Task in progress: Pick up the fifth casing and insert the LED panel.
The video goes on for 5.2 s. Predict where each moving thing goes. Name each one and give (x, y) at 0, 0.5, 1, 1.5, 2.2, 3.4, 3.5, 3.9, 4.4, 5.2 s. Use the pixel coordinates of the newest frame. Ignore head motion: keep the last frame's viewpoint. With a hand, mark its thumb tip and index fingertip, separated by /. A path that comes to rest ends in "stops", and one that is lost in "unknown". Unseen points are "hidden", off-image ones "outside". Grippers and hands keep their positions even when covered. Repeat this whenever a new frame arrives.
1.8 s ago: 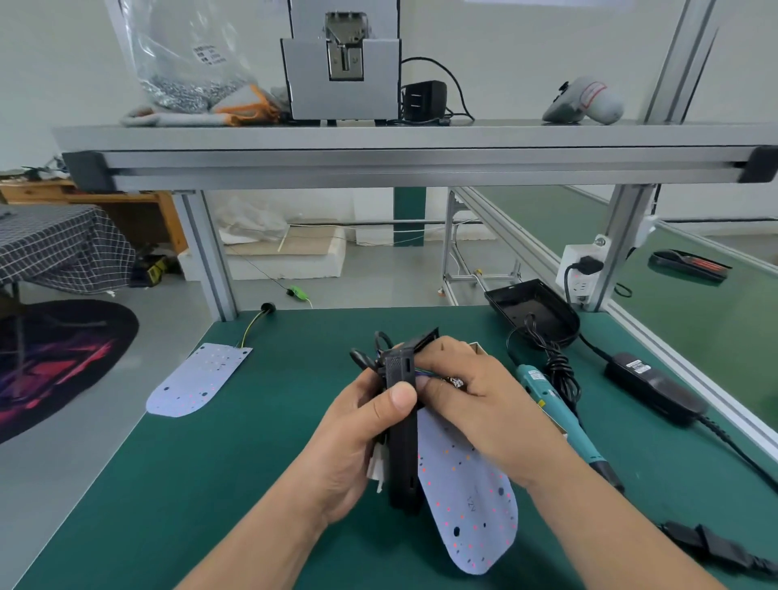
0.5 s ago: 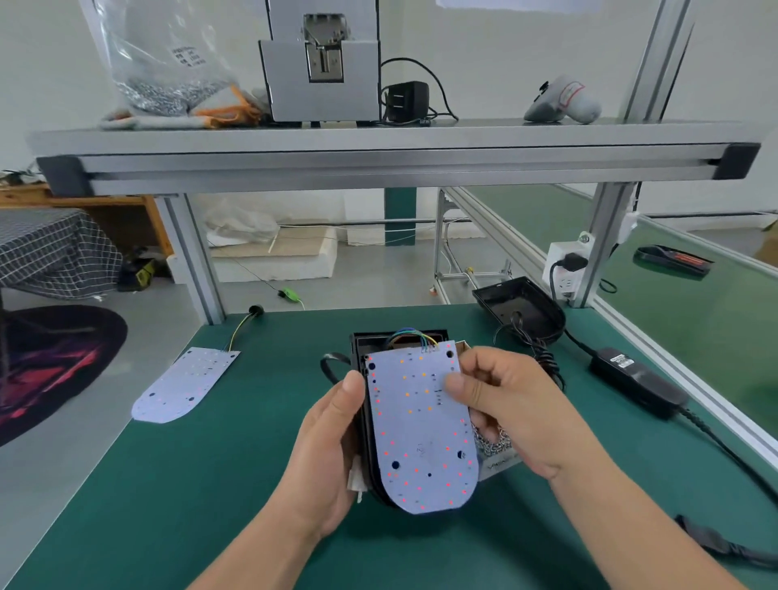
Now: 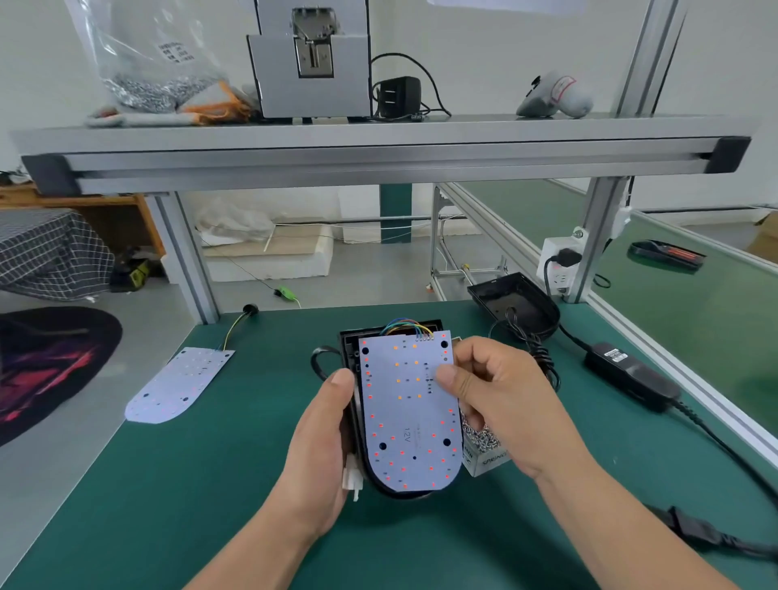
black lamp casing: (355, 411) (402, 417) (410, 428) (367, 443) (384, 443) (386, 442) (395, 451) (394, 468) (394, 467) (395, 458)
white LED panel: (411, 411) (404, 419) (411, 428) (337, 388) (364, 442) hidden hidden hidden hidden hidden
black cable with white connector: (321, 358) (315, 367) (326, 369) (428, 469) (459, 467) (459, 468) (425, 397) (279, 466) (448, 480) (454, 475)
left hand: (343, 371)/(388, 365) (381, 382)/(387, 370) (387, 386)/(394, 371) (339, 379)/(386, 390) (340, 380)/(398, 401) (363, 394)/(355, 345) (404, 429)/(402, 367) (386, 405)/(412, 392) (400, 392)/(418, 368) (405, 392)/(405, 349)
right hand: (439, 371)/(444, 375) (426, 380)/(445, 380) (431, 366)/(434, 376) (414, 391)/(403, 358) (431, 373)/(450, 388) (431, 387)/(443, 399) (418, 395)/(431, 403) (399, 401)/(429, 417) (404, 397)/(429, 422) (414, 398)/(435, 421)

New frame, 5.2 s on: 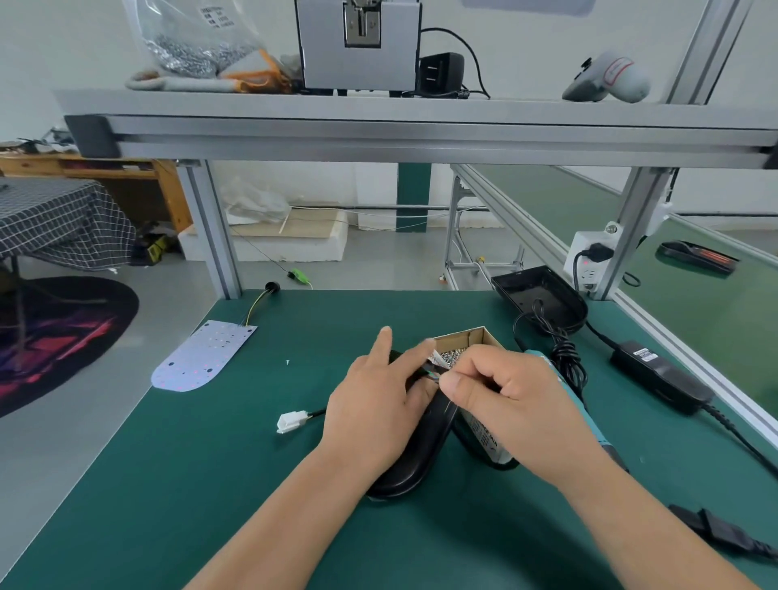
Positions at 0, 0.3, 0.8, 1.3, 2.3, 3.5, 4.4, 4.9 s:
black lamp casing: (419, 440) (404, 428) (393, 442) (402, 432) (427, 421) (428, 421) (425, 422) (421, 420)
black cable with white connector: (486, 460) (520, 465) (491, 465) (505, 492) (523, 504) (527, 508) (519, 495) (515, 492)
left hand: (432, 376)/(433, 334) (419, 387)/(393, 377) (403, 397)/(384, 376) (403, 382)/(388, 351) (423, 379)/(407, 358) (425, 380)/(406, 354) (420, 377)/(403, 354) (416, 375)/(400, 355)
right hand: (447, 381)/(468, 405) (489, 353)/(492, 367) (446, 382)/(455, 371) (459, 364)/(466, 382) (458, 360)/(450, 347) (465, 370)/(457, 361) (451, 373)/(448, 347) (452, 370)/(448, 347)

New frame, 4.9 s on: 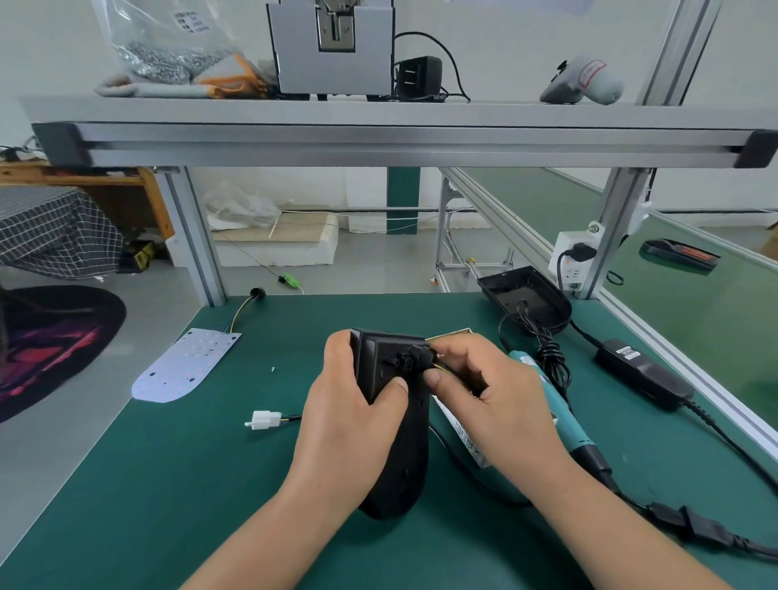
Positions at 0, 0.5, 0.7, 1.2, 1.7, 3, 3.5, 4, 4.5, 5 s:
black lamp casing: (401, 426) (402, 427) (402, 426) (405, 425) (403, 426) (412, 421) (481, 416) (428, 429) (420, 438) (385, 397)
white LED panel: hidden hidden hidden hidden hidden hidden (460, 425) (429, 443) (410, 454) (389, 414)
black cable with white connector: (496, 496) (496, 499) (494, 498) (494, 497) (496, 500) (509, 505) (524, 504) (513, 500) (512, 498) (250, 413)
left hand: (396, 380)/(380, 360) (398, 381)/(381, 359) (398, 380)/(380, 360) (399, 381)/(381, 361) (396, 381)/(380, 361) (417, 394)/(399, 362) (423, 387)/(430, 373) (425, 382)/(430, 379) (415, 383)/(426, 383) (377, 354)/(372, 359)
right hand: (433, 374)/(429, 351) (436, 371)/(430, 350) (434, 372)/(423, 354) (431, 371)/(424, 358) (436, 377)/(428, 366) (443, 363)/(438, 364) (463, 349)/(450, 346) (439, 380)/(435, 375) (445, 384)/(418, 364) (395, 430)/(407, 327)

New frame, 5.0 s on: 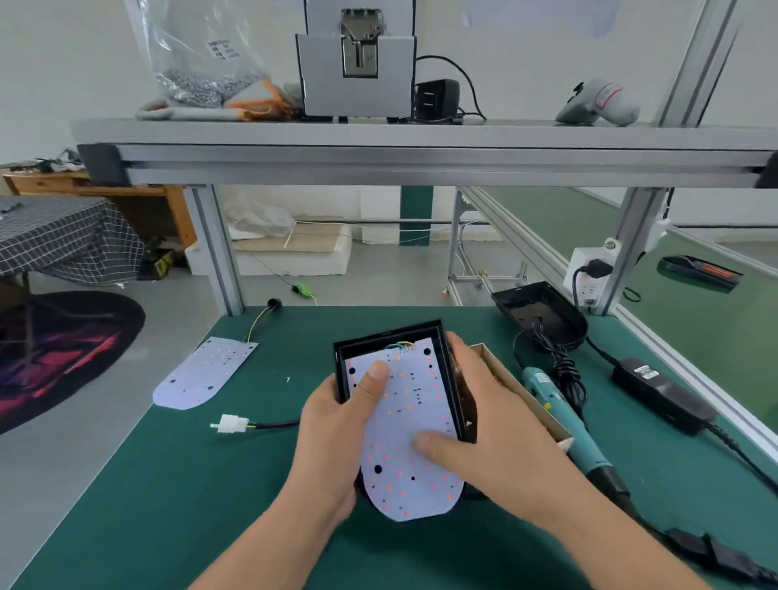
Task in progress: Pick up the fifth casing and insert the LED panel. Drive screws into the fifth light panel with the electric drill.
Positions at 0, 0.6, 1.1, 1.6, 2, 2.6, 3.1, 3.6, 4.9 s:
black lamp casing: (401, 411) (434, 398) (438, 374) (414, 420) (417, 447) stops
white LED panel: (405, 428) (434, 399) (438, 375) (414, 423) (416, 449) (409, 443) (415, 446) stops
teal electric drill: (571, 426) (571, 426) (571, 426) (571, 426) (571, 427) (623, 377) (603, 390) (590, 381) (599, 375)
cardboard box of screws: (517, 395) (517, 395) (517, 395) (517, 395) (517, 395) (517, 395) (517, 395) (531, 407) (505, 381)
black cable with white connector: (274, 425) (485, 490) (477, 484) (497, 485) (515, 469) stops
left hand: (394, 368)/(388, 372) (412, 402)/(407, 366) (422, 423)/(425, 376) (393, 408)/(383, 381) (394, 426)/(393, 403) (397, 420)/(353, 365) (464, 393)/(472, 385) (505, 386)/(505, 395) (413, 332)/(420, 323)
right hand: (411, 445)/(424, 343) (437, 408)/(450, 356) (446, 408)/(460, 371) (441, 397)/(467, 421) (575, 440)/(584, 421) (630, 382)/(594, 389) (561, 414)/(566, 405) (571, 418)/(567, 409) (576, 406)/(577, 394)

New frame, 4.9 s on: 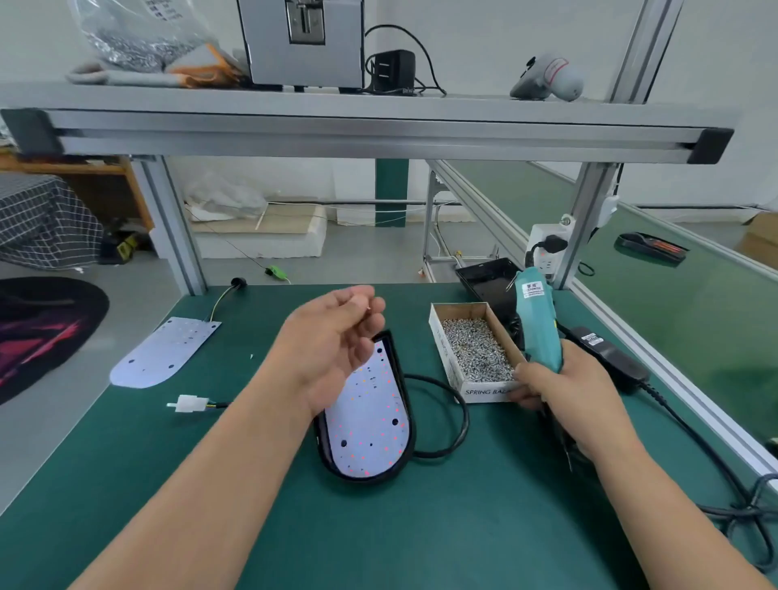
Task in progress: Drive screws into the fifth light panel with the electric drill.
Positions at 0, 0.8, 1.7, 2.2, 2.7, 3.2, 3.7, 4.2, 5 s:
teal electric drill: (541, 341) (491, 326) (522, 332) (521, 333) (521, 333) (521, 330) (508, 343) (477, 346) (444, 345)
left hand: (367, 304)/(374, 295) (379, 408)/(382, 396) (386, 410)/(387, 401) (388, 408)/(399, 413) (391, 411)/(401, 418) (389, 406)/(398, 415) (385, 390)/(395, 394) (340, 390)/(287, 409) (351, 396)/(325, 403)
right hand: (522, 371)/(524, 359) (479, 297)/(473, 297) (506, 302)/(504, 303) (505, 302)/(501, 302) (506, 304)/(502, 303) (503, 299)/(499, 301) (501, 304)/(492, 315) (453, 321)/(452, 326) (406, 343)/(409, 341)

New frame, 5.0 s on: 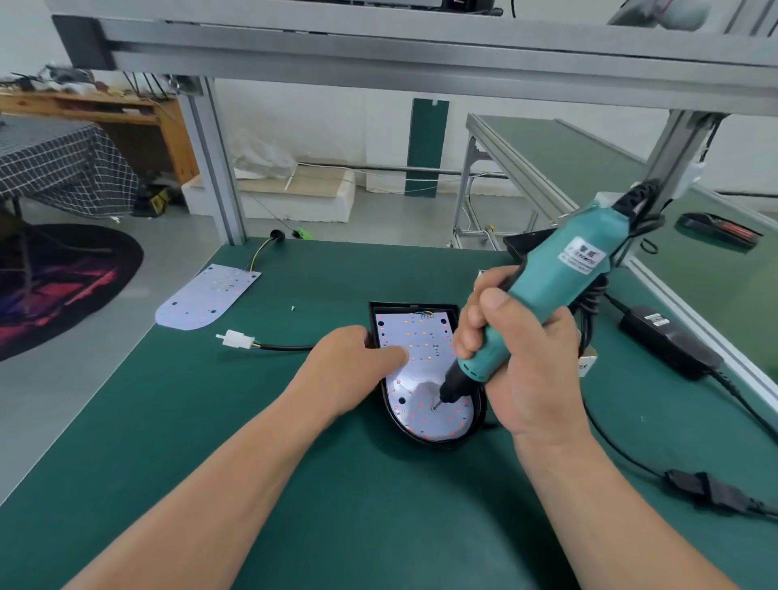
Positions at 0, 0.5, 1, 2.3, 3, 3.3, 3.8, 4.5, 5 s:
black lamp casing: (424, 375) (424, 375) (434, 400) stops
white LED panel: (423, 375) (423, 376) (435, 401) stops
teal electric drill: (537, 298) (510, 294) (582, 301) (588, 307) (592, 305) (591, 306) (585, 306) (610, 302) (609, 300)
left hand: (399, 354)/(370, 359) (400, 354)/(366, 358) (361, 306)/(358, 328) (431, 345)/(434, 363) (423, 372)/(448, 362) (383, 326)/(396, 314) (414, 345)/(434, 358) (440, 369)/(455, 370) (445, 378)/(451, 373)
right hand: (479, 298)/(482, 296) (454, 309)/(454, 306) (573, 263)/(558, 272) (591, 263)/(571, 272) (588, 265)/(572, 275) (584, 267)/(572, 276) (576, 269)/(566, 279) (607, 259)/(593, 269) (601, 259)/(587, 269)

